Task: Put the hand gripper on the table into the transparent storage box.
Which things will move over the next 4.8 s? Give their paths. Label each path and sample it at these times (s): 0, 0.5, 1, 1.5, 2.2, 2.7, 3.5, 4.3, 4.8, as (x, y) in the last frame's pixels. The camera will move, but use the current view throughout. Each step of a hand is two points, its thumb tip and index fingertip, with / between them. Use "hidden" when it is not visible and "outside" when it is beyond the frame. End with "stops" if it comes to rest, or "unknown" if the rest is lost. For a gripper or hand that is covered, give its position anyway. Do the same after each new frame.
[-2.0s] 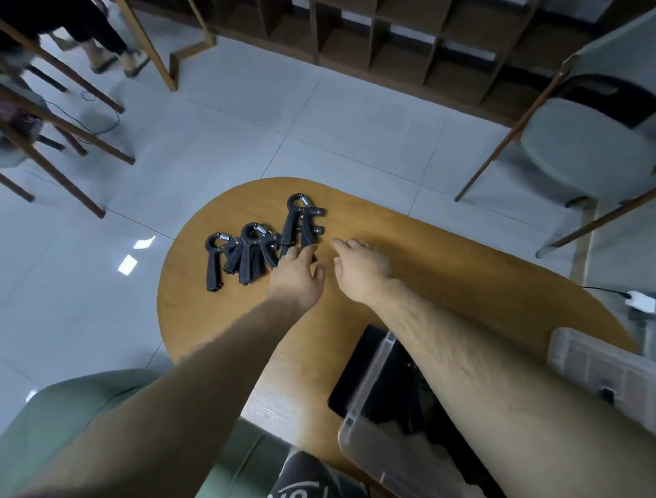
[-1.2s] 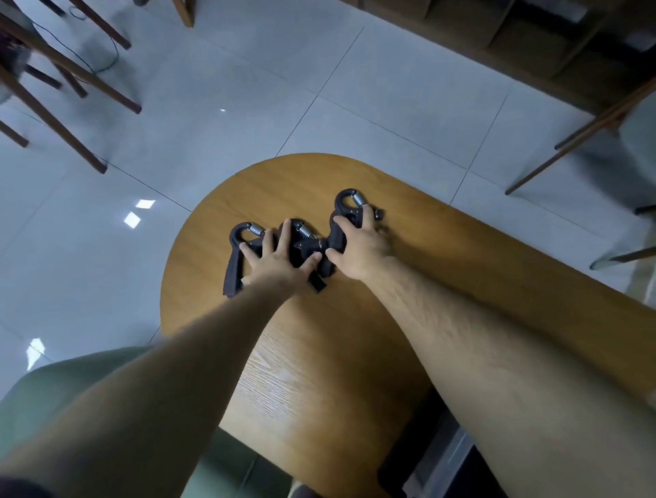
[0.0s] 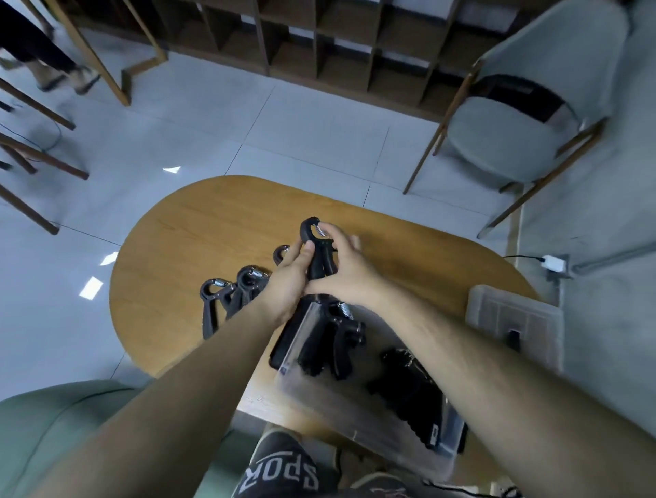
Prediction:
black hand gripper: (320, 255) (391, 337) (419, 377) (421, 391) (406, 386) stops
black hand gripper: (251, 286) (251, 286) (251, 286) (251, 286) (251, 286) (251, 286) (263, 291) (303, 279) (338, 333)
left hand: (311, 244)/(316, 235) (421, 348)/(403, 306) (417, 394)/(404, 376) (427, 397)/(415, 379) (372, 326)/(371, 320) (288, 290)/(280, 277) (248, 304)/(238, 268) (295, 294)/(292, 252) (331, 349)/(318, 329)
right hand: (307, 290)/(319, 225) (402, 317)/(404, 291) (432, 383)/(425, 351) (442, 375)/(434, 360) (393, 324)/(389, 310) (305, 281)/(308, 266) (278, 290)/(278, 271) (319, 282)/(316, 255) (362, 351)/(367, 330)

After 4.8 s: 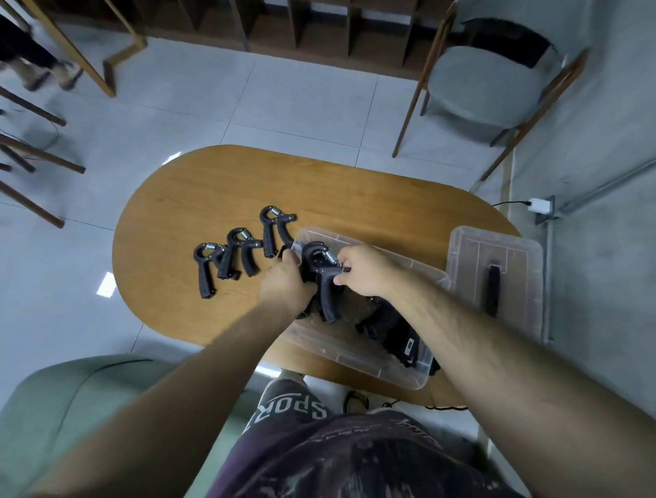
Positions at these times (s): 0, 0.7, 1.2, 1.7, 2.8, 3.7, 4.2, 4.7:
black hand gripper: (322, 277) (366, 297) (360, 297) (348, 300) hidden hidden hidden hidden
black hand gripper: (276, 227) (276, 227) (276, 227) (276, 227) (275, 222) (284, 192) (353, 239) (370, 293)
left hand: (308, 281)/(295, 266) (346, 312)/(345, 303) (325, 308)/(328, 304) (322, 312)/(327, 298) (277, 221)/(277, 214) (261, 192)/(273, 178) (347, 255)/(347, 238) (338, 309)/(339, 282)
right hand: (336, 280)/(342, 264) (379, 285)/(390, 284) (353, 279)/(367, 279) (355, 292)/(359, 287) (288, 215)/(292, 199) (313, 191)/(319, 174) (373, 229)/(372, 220) (377, 279)/(383, 270)

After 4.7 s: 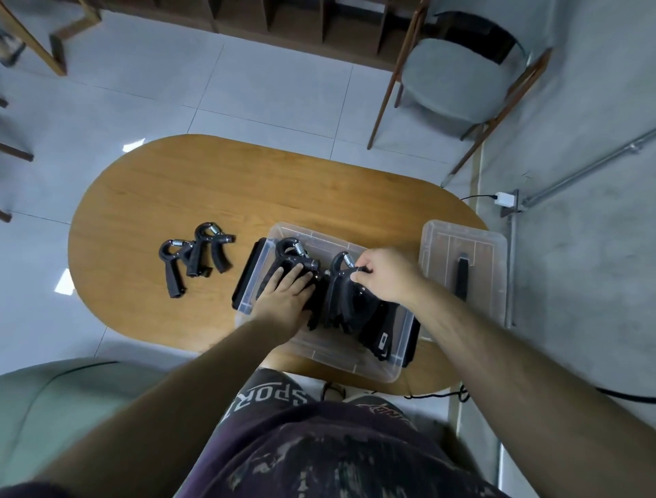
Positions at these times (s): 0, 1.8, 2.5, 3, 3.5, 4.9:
black hand gripper: (209, 246) (208, 241) (207, 235) (206, 231) (252, 202) (339, 285)
black hand gripper: (176, 264) (176, 264) (184, 261) (185, 252) (224, 224) (265, 312)
left hand: (313, 305)/(314, 278) (211, 249)/(205, 243) (198, 266)/(185, 268) (181, 256)/(185, 254) (222, 230)/(217, 223) (239, 314)/(241, 295)
right hand: (351, 275)/(357, 266) (218, 234)/(223, 219) unknown

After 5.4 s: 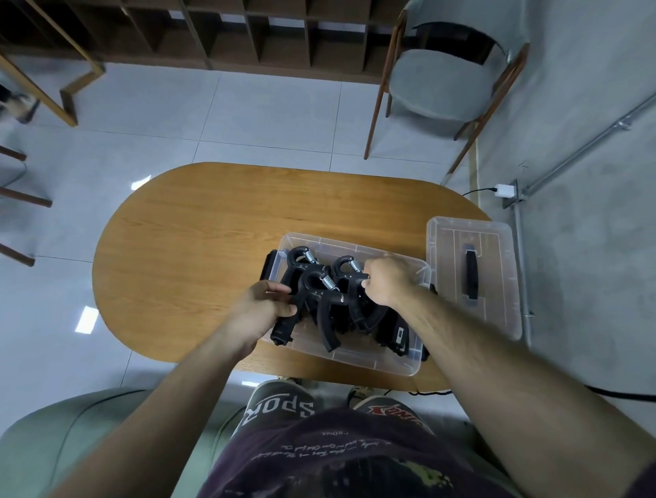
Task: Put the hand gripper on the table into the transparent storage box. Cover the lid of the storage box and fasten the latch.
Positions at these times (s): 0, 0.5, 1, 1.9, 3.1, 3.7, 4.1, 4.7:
black hand gripper: (313, 305) (313, 304) (317, 301) (314, 285) hidden hidden hidden hidden
clear box lid with black handle: (472, 274) (472, 274) (472, 274) (472, 274) (472, 274) (459, 282) (440, 279) (477, 261)
left hand: (291, 314)/(290, 295) (293, 312)/(292, 295) (296, 309)/(295, 292) (329, 288)/(326, 276) (449, 250)/(441, 237) unknown
right hand: (368, 278)/(371, 273) (368, 276)/(374, 276) (356, 284)/(358, 273) (354, 272)/(355, 263) (471, 251)/(469, 257) (543, 292)/(566, 287) (515, 313)/(551, 312) (560, 299)/(575, 313)

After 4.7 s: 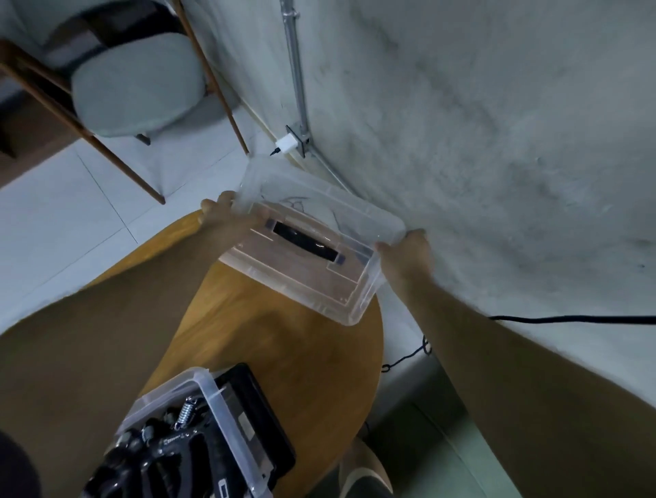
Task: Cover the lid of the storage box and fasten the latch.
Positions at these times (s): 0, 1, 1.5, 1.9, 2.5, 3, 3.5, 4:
clear box lid with black handle: (306, 242) (150, 427) (157, 457) (156, 463) (159, 467) (165, 466) (169, 461) (166, 459)
left hand: (271, 212)/(242, 199) outside outside outside outside outside outside outside
right hand: (378, 243)/(404, 239) (201, 435)/(190, 374) (189, 460)/(208, 392) (191, 456)/(204, 392) (196, 461)/(219, 379) (193, 469)/(250, 378) (192, 470)/(233, 409) (214, 439)/(231, 406)

